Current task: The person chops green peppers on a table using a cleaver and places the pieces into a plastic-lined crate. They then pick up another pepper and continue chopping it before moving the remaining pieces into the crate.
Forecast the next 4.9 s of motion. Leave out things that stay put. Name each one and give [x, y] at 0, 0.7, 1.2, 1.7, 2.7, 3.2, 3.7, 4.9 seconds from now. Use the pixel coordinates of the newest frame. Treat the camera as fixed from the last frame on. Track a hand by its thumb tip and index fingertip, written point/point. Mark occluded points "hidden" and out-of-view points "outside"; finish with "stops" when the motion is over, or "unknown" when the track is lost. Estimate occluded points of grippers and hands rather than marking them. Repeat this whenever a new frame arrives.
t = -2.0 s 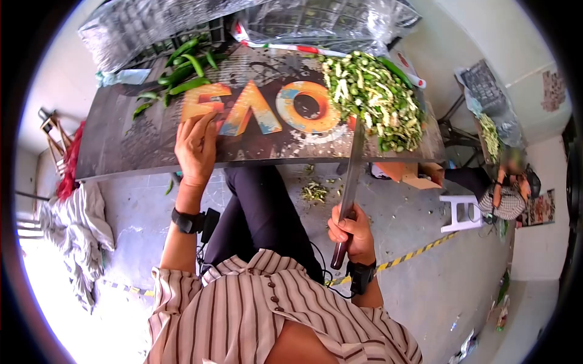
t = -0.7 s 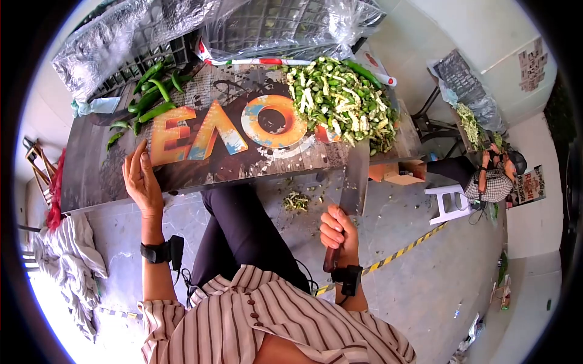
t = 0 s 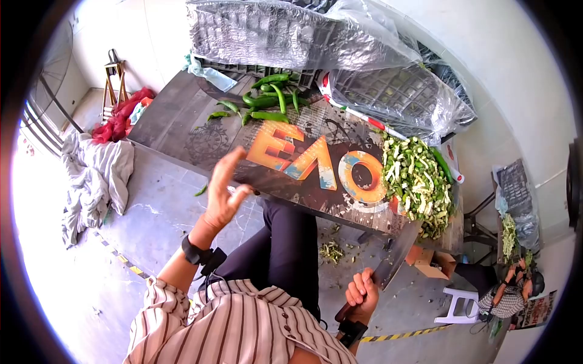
steel cleaver with red-brown handle: [392, 261] [391, 259] [391, 260] [389, 256] [385, 232] [371, 203] [369, 196] [358, 190]
long green pepper: [271, 80] [271, 80] [271, 80] [278, 78] [329, 188] [335, 191] stops
left hand: [253, 190]/[239, 148] [242, 117]/[244, 100] [262, 105]/[266, 83] [273, 85]/[272, 74] [325, 195]/[334, 182] [328, 194]/[334, 182] [327, 194]/[332, 187] [327, 194]/[331, 188]
right hand: [371, 278]/[367, 281] [369, 279]/[365, 282] [368, 282]/[365, 282] [365, 276]/[363, 278] [386, 263]/[380, 257] [373, 227]/[374, 209] [365, 220]/[376, 200] [351, 221]/[362, 200]

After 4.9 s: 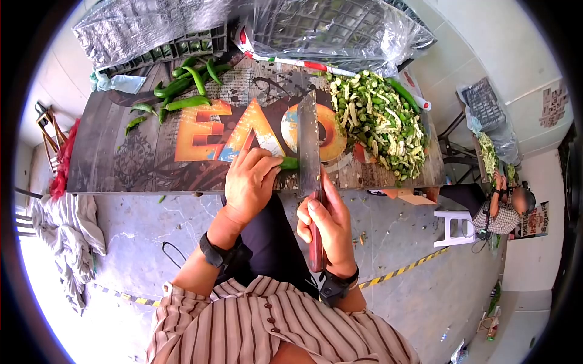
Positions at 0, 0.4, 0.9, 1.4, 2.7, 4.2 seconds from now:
steel cleaver with red-brown handle: [310, 157] [306, 138] [306, 146] [305, 148] [326, 183] [318, 182]
left hand: [275, 169]/[278, 161] [276, 166]/[278, 158] [277, 166]/[278, 160] [277, 171]/[278, 164] [272, 156]/[278, 150] unknown
right hand: [311, 200]/[318, 166] [308, 174]/[312, 143] [311, 182]/[310, 154] [313, 172]/[306, 163] [349, 208]/[339, 233] [336, 205]/[327, 223]

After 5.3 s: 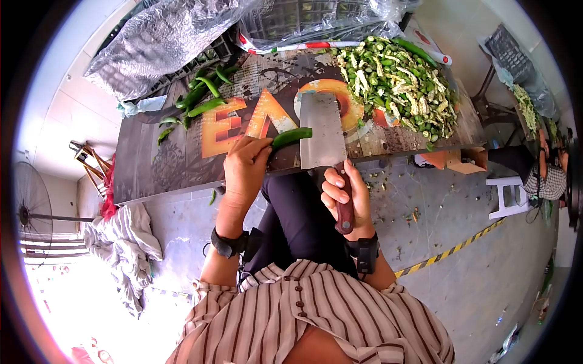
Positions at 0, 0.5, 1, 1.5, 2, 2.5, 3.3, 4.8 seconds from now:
steel cleaver with red-brown handle: [324, 141] [318, 144] [301, 151] [290, 162] [320, 148] [346, 156] [344, 155] [331, 159]
long green pepper: [286, 137] [286, 136] [284, 135] [283, 137] [277, 142] [290, 143] [278, 150] [285, 138]
left hand: [266, 150]/[267, 140] [266, 150]/[269, 142] [264, 156]/[264, 148] [261, 161]/[260, 157] [249, 159]/[249, 155] [284, 151]/[286, 127] [268, 150]/[282, 139] [274, 144]/[278, 133]
right hand: [351, 160]/[345, 181] [345, 160]/[338, 186] [332, 167]/[329, 192] [320, 178]/[319, 195] [348, 172]/[338, 181] [370, 181]/[365, 191] [368, 180]/[362, 194] [356, 181]/[354, 198]

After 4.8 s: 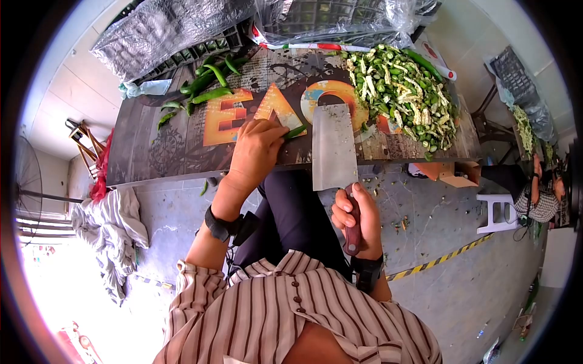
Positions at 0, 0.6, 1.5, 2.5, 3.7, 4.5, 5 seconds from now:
steel cleaver with red-brown handle: [335, 158] [335, 158] [334, 158] [341, 152] [321, 153] [335, 130] [316, 110]
long green pepper: [291, 134] [282, 127] [288, 137] [291, 143] [284, 145] stops
left hand: [278, 139]/[283, 128] [274, 137]/[277, 121] [283, 148]/[282, 128] [279, 154]/[277, 145] stops
right hand: [357, 182]/[354, 199] [357, 183]/[352, 199] [357, 182]/[353, 199] [364, 178]/[357, 190] [348, 178]/[341, 188] [355, 159]/[347, 171] [323, 138]/[314, 143]

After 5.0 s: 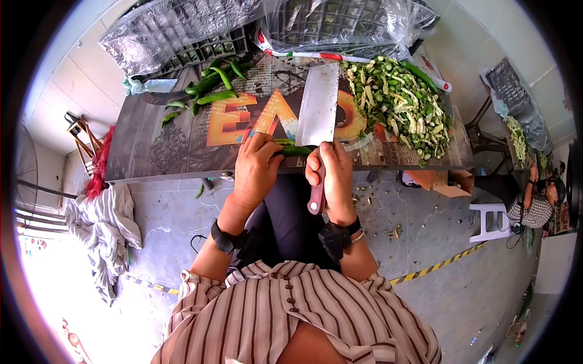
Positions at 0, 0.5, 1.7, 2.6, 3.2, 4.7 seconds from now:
steel cleaver with red-brown handle: [319, 116] [318, 117] [342, 140] [378, 120] [376, 121] [337, 149]
long green pepper: [290, 150] [286, 155] [285, 139] [294, 147] [294, 141] [295, 153]
green pepper half, cut lengthwise: [283, 142] [276, 140] [237, 124] stops
left hand: [279, 157]/[279, 147] [274, 162]/[273, 155] [270, 139]/[277, 130] [281, 148]/[285, 140] [283, 149]/[285, 137] [282, 160]/[290, 150]
right hand: [324, 142]/[316, 146] [322, 144]/[315, 147] [351, 168]/[345, 171] [384, 166]/[378, 170] [380, 162]/[377, 162] [368, 176]/[365, 165]

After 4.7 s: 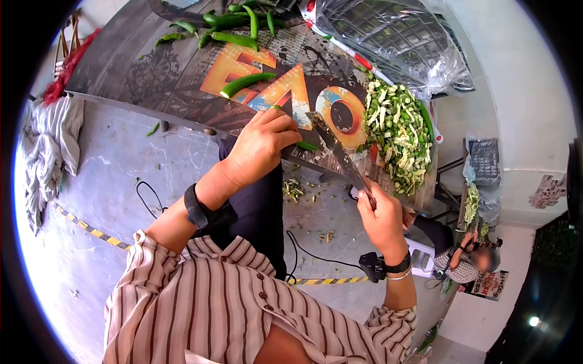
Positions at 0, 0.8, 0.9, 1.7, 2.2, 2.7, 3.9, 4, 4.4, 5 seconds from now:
steel cleaver with red-brown handle: [342, 157] [333, 163] [333, 163] [333, 163] [330, 152] [330, 165] [326, 159] [327, 158] [324, 159] [318, 152]
left hand: [282, 142]/[297, 137] [290, 144]/[296, 139] [289, 144]/[295, 139] [287, 144]/[295, 139] [292, 142]/[296, 138] [292, 142]/[294, 139] [298, 145]/[300, 142] [298, 144]/[300, 142] [287, 137]/[292, 132] [289, 141]/[290, 137]
right hand: [361, 195]/[361, 183] [360, 202]/[359, 189] [360, 201]/[358, 190] [362, 199]/[362, 189] [355, 188]/[357, 187] [356, 199]/[359, 199] [350, 196]/[356, 199] [350, 196]/[356, 199] [349, 196]/[354, 200] [344, 189]/[350, 194]

